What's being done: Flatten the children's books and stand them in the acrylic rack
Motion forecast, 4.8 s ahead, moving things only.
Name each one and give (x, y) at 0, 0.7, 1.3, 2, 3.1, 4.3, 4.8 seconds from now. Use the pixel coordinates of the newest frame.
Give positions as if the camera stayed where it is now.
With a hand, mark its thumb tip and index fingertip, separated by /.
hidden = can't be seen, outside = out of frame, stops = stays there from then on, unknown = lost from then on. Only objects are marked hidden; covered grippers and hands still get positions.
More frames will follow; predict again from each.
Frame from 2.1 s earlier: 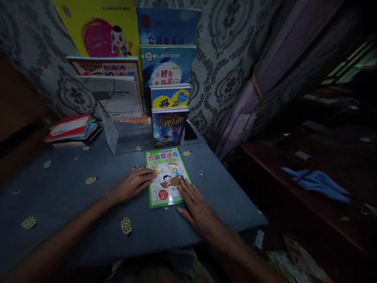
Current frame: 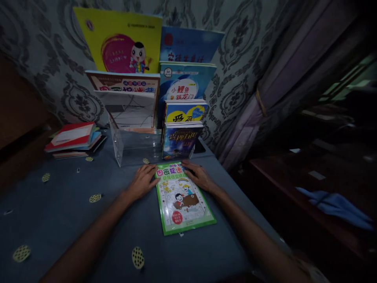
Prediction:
left hand: (158, 178)/(159, 169) (159, 180)/(159, 172) (158, 181)/(159, 172) (159, 181)/(159, 172) (153, 179)/(156, 179) stops
right hand: (184, 171)/(179, 165) (184, 174)/(178, 167) (188, 181)/(182, 172) (196, 198)/(188, 185) (198, 241)/(187, 221) (150, 224)/(145, 207) (150, 222)/(145, 206)

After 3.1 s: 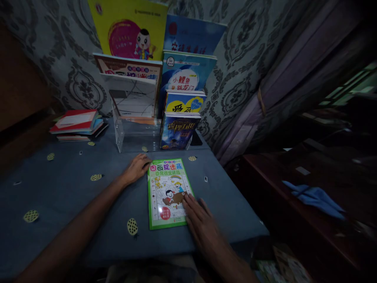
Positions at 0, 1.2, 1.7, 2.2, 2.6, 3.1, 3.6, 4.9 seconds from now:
left hand: (150, 164)/(153, 165) (150, 162)/(152, 166) (151, 166)/(154, 166) (148, 172)/(154, 170) (156, 168)/(160, 167) (155, 169)/(160, 166) (154, 169)/(159, 165) (152, 234)/(162, 208)
right hand: (187, 217)/(179, 200) (146, 200)/(142, 187) (146, 199)/(142, 186) (146, 199)/(142, 187) (147, 200)/(143, 187) (156, 186)/(155, 171) (173, 170)/(170, 160) (174, 174)/(170, 164)

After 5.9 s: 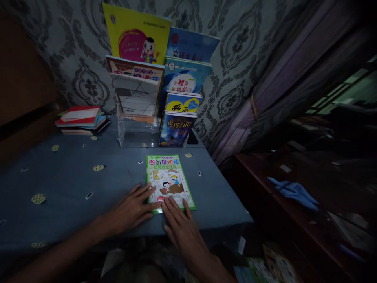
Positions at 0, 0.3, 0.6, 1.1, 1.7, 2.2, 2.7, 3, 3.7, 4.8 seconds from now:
green children's picture book: (168, 182) (168, 182) (168, 182) (168, 182) (164, 178) (161, 165) (165, 155) (164, 156) (163, 179) (164, 180)
left hand: (150, 213)/(161, 204) (150, 213)/(160, 206) (151, 213)/(160, 203) (152, 179)/(154, 168) (150, 166)/(150, 162) (148, 150)/(150, 144) (148, 153)/(153, 149) (151, 154)/(153, 146) (150, 185)/(154, 183) (150, 187)/(156, 185)
right hand: (170, 221)/(159, 203) (175, 222)/(166, 203) (186, 206)/(179, 193) (179, 180)/(175, 174) (178, 174)/(175, 164) (178, 159)/(175, 147) (182, 158)/(178, 146) (180, 159)/(177, 148) (176, 182)/(170, 178) (149, 167)/(141, 159)

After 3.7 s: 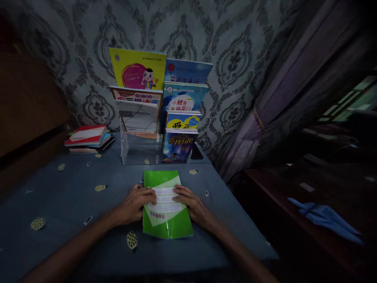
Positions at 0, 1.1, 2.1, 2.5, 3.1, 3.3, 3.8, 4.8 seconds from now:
left hand: (151, 208)/(155, 206) (151, 210)/(158, 208) (143, 210)/(157, 201) (142, 216)/(153, 195) (136, 243)/(153, 222) (143, 235)/(157, 218) (164, 193)/(170, 186) (176, 211)/(189, 210)
right hand: (179, 204)/(172, 200) (151, 186)/(142, 177) (174, 179)/(168, 172) (173, 179)/(168, 172) (173, 180)/(167, 172) (173, 180)/(167, 172) (174, 176)/(168, 171) (173, 174)/(168, 169)

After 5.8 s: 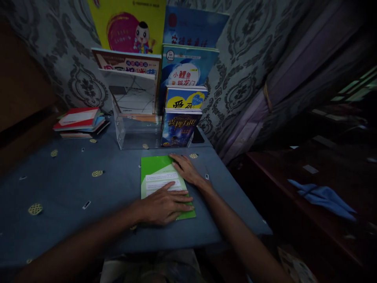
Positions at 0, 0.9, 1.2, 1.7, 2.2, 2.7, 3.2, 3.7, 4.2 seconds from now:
green children's picture book: (165, 186) (165, 186) (165, 186) (165, 186) (165, 186) (165, 186) (163, 188) (166, 199) (166, 208)
left hand: (182, 213)/(195, 212) (182, 214)/(195, 212) (181, 214)/(194, 211) (179, 216)/(190, 216) (154, 226)/(167, 225) (146, 228)/(160, 224) (145, 227)/(159, 210) (142, 254)/(161, 220) (144, 252)/(163, 237)
right hand: (173, 163)/(167, 155) (174, 169)/(167, 162) (177, 176)/(169, 168) (179, 184)/(172, 173) (179, 184)/(172, 174) (186, 204)/(176, 191) (183, 230)/(175, 208) (189, 239)/(179, 223) (193, 245)/(182, 230)

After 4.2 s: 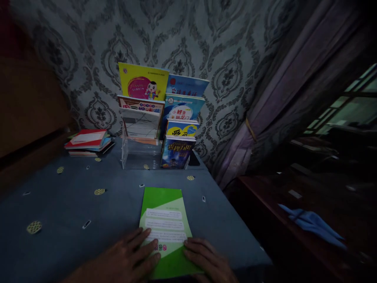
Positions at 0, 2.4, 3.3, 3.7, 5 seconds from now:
green children's picture book: (166, 229) (157, 176) (145, 119) (144, 102) (143, 109)
left hand: (142, 278)/(163, 257) (144, 165)/(149, 157) unknown
right hand: (192, 270)/(181, 250) (170, 175)/(170, 168) (158, 126)/(158, 125) (159, 108)/(158, 106) (162, 99)/(161, 78)

